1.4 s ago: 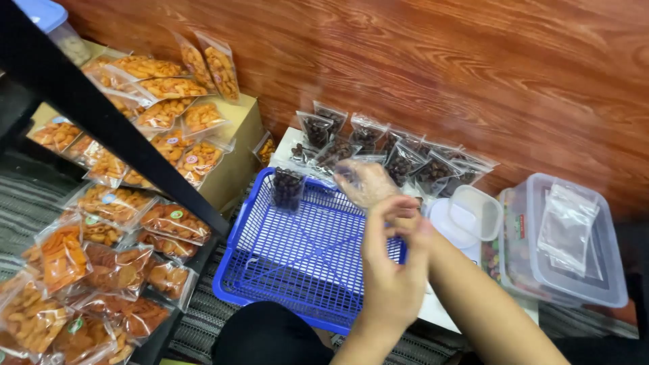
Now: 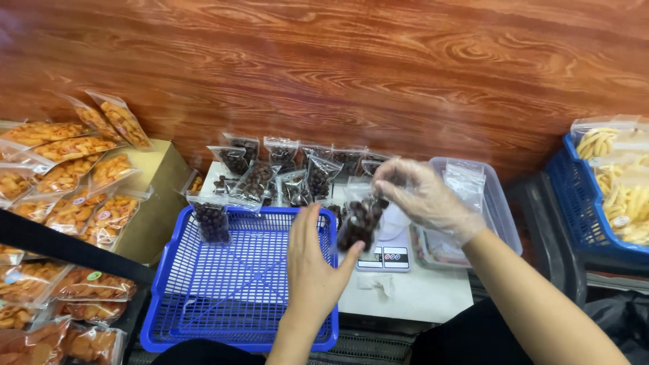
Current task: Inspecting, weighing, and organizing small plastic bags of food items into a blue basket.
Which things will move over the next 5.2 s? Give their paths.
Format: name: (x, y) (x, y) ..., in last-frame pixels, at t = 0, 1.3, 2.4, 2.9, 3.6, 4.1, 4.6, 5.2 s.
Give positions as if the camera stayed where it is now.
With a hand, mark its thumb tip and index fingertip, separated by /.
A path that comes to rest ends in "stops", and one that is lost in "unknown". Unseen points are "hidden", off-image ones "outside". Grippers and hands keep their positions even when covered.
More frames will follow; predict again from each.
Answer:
small zip bag of dark brown balls: (360, 220) (357, 248) (356, 253) (352, 271) (362, 268) (358, 252) (368, 231) (399, 197)
left hand: (360, 243)/(319, 204) (350, 241)/(348, 236) (354, 238)/(333, 217) (337, 237)/(337, 244) (363, 247)/(366, 244) (359, 240)/(358, 228) (371, 255)/(356, 238) (359, 257)/(348, 245)
right hand: (377, 186)/(376, 189) (357, 247)/(343, 229) (356, 247)/(341, 239) (358, 256)/(350, 258) (365, 236)/(346, 227) (359, 231)/(347, 229) (391, 206)/(383, 205) (415, 193)/(410, 189)

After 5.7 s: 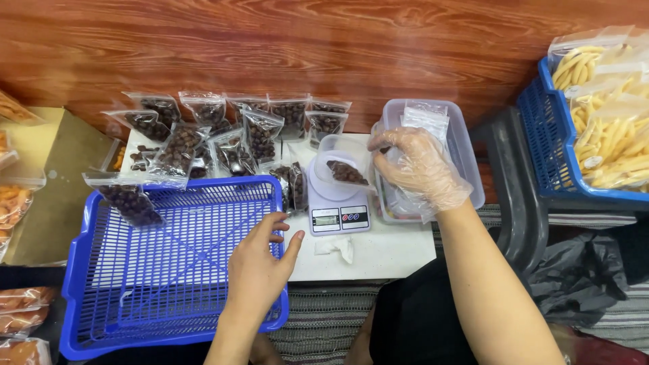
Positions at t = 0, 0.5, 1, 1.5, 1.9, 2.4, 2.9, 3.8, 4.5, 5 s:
small zip bag of dark brown balls: (347, 172) (347, 172) (347, 172) (345, 159) (311, 240) (256, 226) (265, 233) (283, 247) (279, 240) (279, 227)
crumpled white tissue: (336, 248) (336, 248) (336, 248) (336, 248) (336, 248) (325, 248) (305, 193) (266, 212) (305, 180) (258, 229)
left hand: (300, 236)/(288, 220) (301, 237)/(288, 220) (301, 237)/(287, 220) (301, 237)/(290, 219) (326, 248)/(284, 196) (268, 215)/(254, 197) (259, 216)/(238, 194) (306, 243)/(286, 190) (300, 239)/(270, 187) (232, 219)/(272, 193)
right hand: (380, 156)/(369, 148) (379, 154)/(370, 150) (374, 158)/(364, 155) (355, 158)/(355, 161) (311, 195)/(315, 198) (347, 246)/(333, 235) (315, 201)/(313, 205) (279, 211)/(283, 208) (304, 176)/(308, 185) (267, 237)/(270, 225)

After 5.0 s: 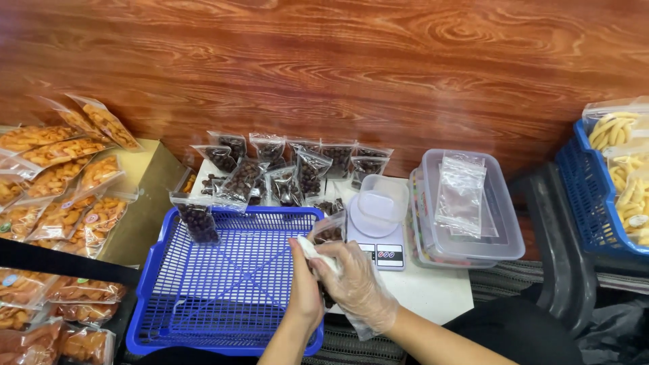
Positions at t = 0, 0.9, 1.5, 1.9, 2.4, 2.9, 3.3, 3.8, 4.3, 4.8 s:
small zip bag of dark brown balls: (328, 253) (331, 269) (334, 270) (320, 263) (314, 264) (314, 249) (317, 266) (312, 261) (316, 249) (324, 263)
crumpled white tissue: (312, 251) (330, 221) (333, 220) (314, 258) (322, 234) (300, 277) (324, 239) (311, 254) (293, 283) (326, 226)
left hand: (289, 242)/(322, 224) (333, 243)/(332, 226) (311, 236)/(334, 222) (314, 237)/(331, 229) (301, 238)/(322, 227) (252, 238)/(313, 222) (272, 243)/(328, 230) (260, 238)/(319, 224) (258, 239)/(317, 221) (321, 266)/(325, 226)
right hand: (317, 261)/(320, 250) (337, 228)/(336, 230) (337, 226)/(339, 222) (322, 254)/(319, 263) (326, 242)/(332, 239) (303, 282)/(309, 284) (327, 246)/(335, 244) (321, 263)/(321, 264) (300, 292)/(306, 288) (332, 231)/(334, 230)

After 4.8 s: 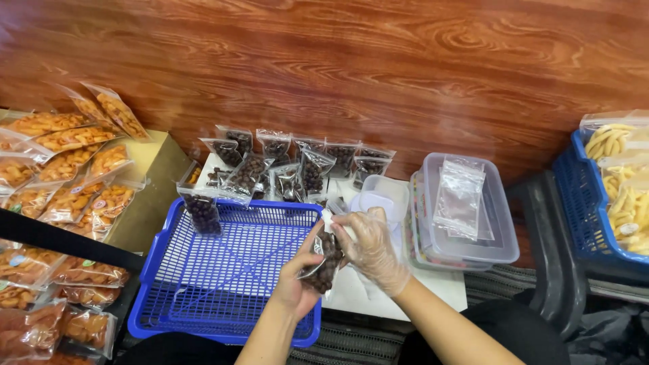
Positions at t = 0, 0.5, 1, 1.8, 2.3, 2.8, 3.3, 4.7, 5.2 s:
small zip bag of dark brown balls: (324, 255) (325, 262) (320, 250) (324, 253) (331, 269) (310, 254) (312, 246) (327, 242) (332, 259)
crumpled white tissue: (329, 218) (340, 210) (371, 188) (317, 232) (333, 209) (315, 240) (312, 241) (337, 212) (324, 222)
left hand: (322, 258)/(327, 220) (313, 271)/(335, 222) (305, 250)/(323, 206) (352, 261)/(334, 223) (323, 238)/(333, 222) (292, 226)/(308, 206) (302, 231)/(315, 225) (339, 280)/(320, 217) (349, 274)/(336, 223)
right hand: (334, 225)/(335, 224) (343, 220)/(347, 216) (379, 190)/(374, 198) (322, 243)/(325, 237) (338, 222)/(339, 220) (317, 252)/(321, 252) (319, 248)/(319, 249) (337, 222)/(340, 223) (327, 231)/(330, 230)

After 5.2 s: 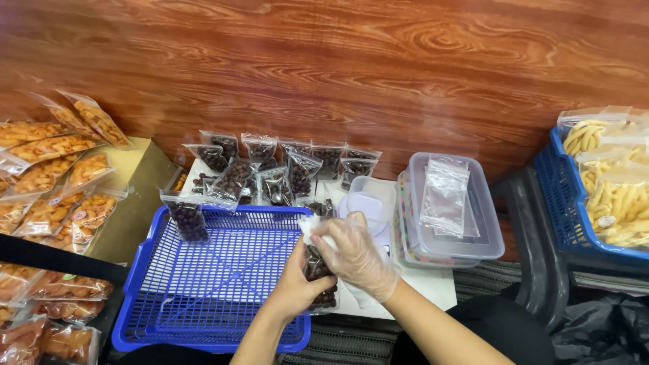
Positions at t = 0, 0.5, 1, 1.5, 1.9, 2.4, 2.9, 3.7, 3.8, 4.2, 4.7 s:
small zip bag of dark brown balls: (319, 264) (318, 262) (297, 252) (316, 261) (326, 278) (334, 279) (323, 264) (175, 218) (177, 217) (177, 215) (185, 211)
crumpled white tissue: (310, 227) (337, 204) (347, 266) (349, 281) stops
left hand: (337, 278)/(323, 227) (331, 272)/(321, 222) (301, 233)/(292, 219) (326, 237)/(321, 240) (344, 260)/(337, 258) (352, 266)/(345, 251) (340, 258)/(326, 238) (288, 270)/(281, 250) (284, 270)/(280, 250) (280, 269)/(276, 250) (287, 269)/(282, 247)
right hand: (314, 235)/(316, 235) (352, 211)/(337, 208) (347, 268)/(345, 261) (341, 218)/(331, 226) (332, 234)/(345, 240) (337, 214)/(358, 234) (338, 235)/(338, 240) (189, 222)/(201, 233) (187, 222)/(198, 229) (184, 221)/(193, 227) (175, 219)/(180, 206)

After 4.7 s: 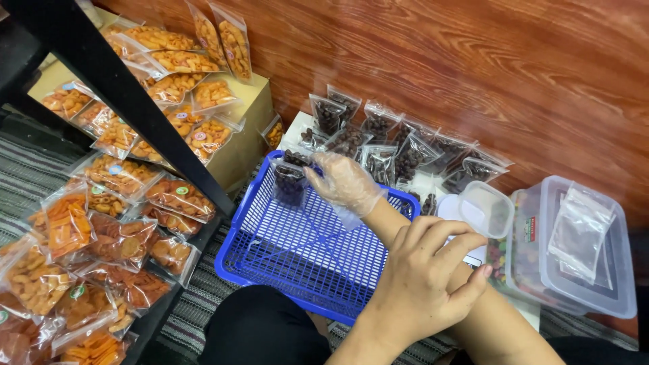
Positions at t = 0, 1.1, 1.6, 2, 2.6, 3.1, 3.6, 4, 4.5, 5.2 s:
small zip bag of dark brown balls: (413, 157) (422, 155) (467, 220) (485, 260) (509, 291) (497, 256) (538, 199) (504, 214) (504, 214) (500, 202)
left hand: (486, 267)/(484, 242) (369, 201)/(372, 195) (472, 252)/(441, 216) (499, 282)/(485, 255) (519, 275)/(504, 271) (501, 269)/(482, 248) (461, 225)/(433, 201) stops
right hand: (304, 168)/(305, 156) (445, 140)/(440, 142) (501, 207)/(494, 217) (516, 230)/(510, 220) (504, 228)/(531, 251) (507, 243)/(483, 238) (548, 190)/(553, 181) (516, 215)/(514, 203) (517, 207)/(515, 204) (512, 192)/(511, 193)

